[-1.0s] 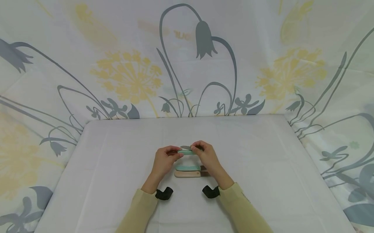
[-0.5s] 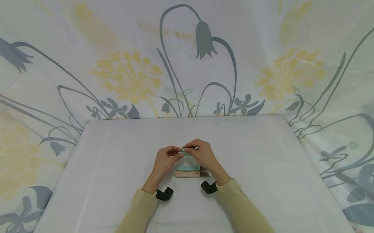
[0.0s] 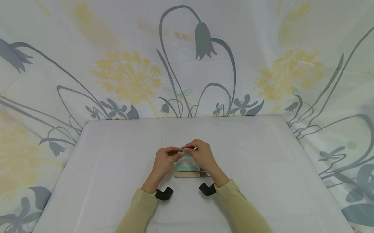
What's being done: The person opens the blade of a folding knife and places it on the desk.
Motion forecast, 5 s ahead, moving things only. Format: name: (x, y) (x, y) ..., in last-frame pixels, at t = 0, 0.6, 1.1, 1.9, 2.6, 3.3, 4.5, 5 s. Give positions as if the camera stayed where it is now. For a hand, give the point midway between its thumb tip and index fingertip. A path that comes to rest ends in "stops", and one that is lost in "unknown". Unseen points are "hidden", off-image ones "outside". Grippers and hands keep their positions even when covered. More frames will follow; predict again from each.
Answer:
mint green folding knife: (186, 153) (188, 153) (190, 154) (191, 154) (192, 153) (193, 151) (192, 153) (194, 160)
left hand: (185, 152) (184, 152) (183, 151) (181, 150) (181, 150) (182, 154) (178, 154) (179, 159)
right hand: (185, 149) (188, 145) (193, 142) (204, 143) (208, 142) (212, 141) (213, 148) (214, 155)

